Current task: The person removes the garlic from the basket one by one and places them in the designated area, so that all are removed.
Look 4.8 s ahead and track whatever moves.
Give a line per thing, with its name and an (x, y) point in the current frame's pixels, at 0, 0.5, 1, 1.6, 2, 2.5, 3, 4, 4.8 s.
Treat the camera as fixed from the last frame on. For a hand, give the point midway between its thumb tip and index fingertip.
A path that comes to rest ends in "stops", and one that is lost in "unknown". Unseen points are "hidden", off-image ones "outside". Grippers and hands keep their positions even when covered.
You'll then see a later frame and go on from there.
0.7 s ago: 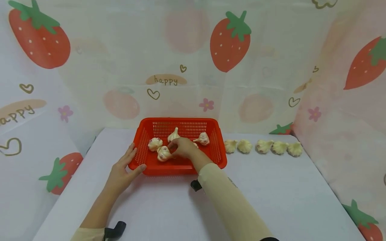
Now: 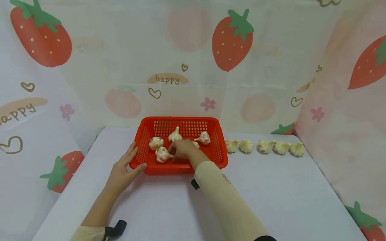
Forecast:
white garlic bulb: (163, 154) (162, 155) (160, 154) (168, 150) (179, 154) (194, 158) (203, 156) (229, 148) (239, 151)

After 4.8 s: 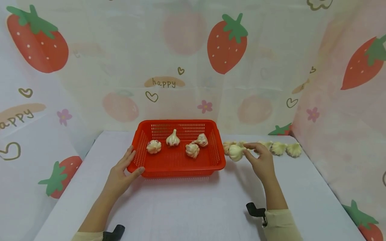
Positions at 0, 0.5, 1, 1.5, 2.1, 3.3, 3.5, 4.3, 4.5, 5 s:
white garlic bulb: (236, 153) (235, 157) (233, 162) stops
right hand: (238, 146) (236, 150) (232, 153) (227, 155) (227, 156) (227, 147) (221, 148) (203, 130) (195, 123) (181, 118)

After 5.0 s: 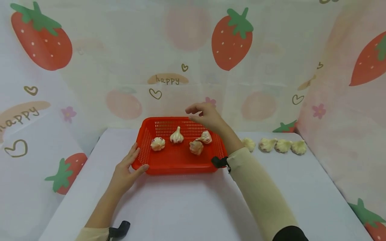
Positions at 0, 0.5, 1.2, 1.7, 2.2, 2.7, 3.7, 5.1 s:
white garlic bulb: (177, 137) (177, 137) (177, 137) (177, 138) (177, 138) (176, 129) (188, 130) (220, 156)
right hand: (185, 115) (182, 119) (177, 127) (177, 130) (177, 131) (176, 122) (190, 122) (222, 149)

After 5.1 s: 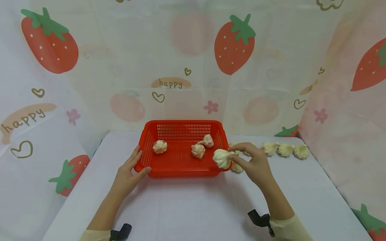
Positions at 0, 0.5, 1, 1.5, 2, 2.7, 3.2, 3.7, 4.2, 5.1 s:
white garlic bulb: (222, 159) (232, 163) (239, 161) (250, 156) (256, 156) (257, 162) stops
right hand: (224, 151) (233, 156) (241, 154) (250, 150) (255, 150) (256, 155) (254, 156) (253, 156) (254, 155) (259, 150)

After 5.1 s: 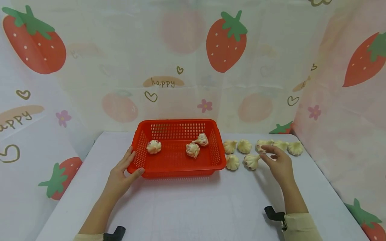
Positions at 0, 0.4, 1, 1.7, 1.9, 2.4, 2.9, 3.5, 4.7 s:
right hand: (254, 148) (250, 145) (234, 147) (210, 121) (199, 115) (184, 119) (185, 129) (185, 140) (183, 142)

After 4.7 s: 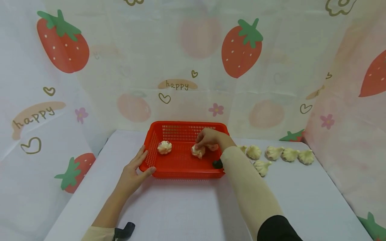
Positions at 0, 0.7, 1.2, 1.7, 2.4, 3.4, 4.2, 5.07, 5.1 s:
white garlic bulb: (198, 151) (197, 152) (200, 151) (201, 150) (207, 145) (209, 143) (225, 154) (245, 160) (246, 160)
right hand: (193, 144) (187, 148) (189, 150) (190, 148) (196, 137) (205, 135) (225, 146) (247, 155) (247, 155)

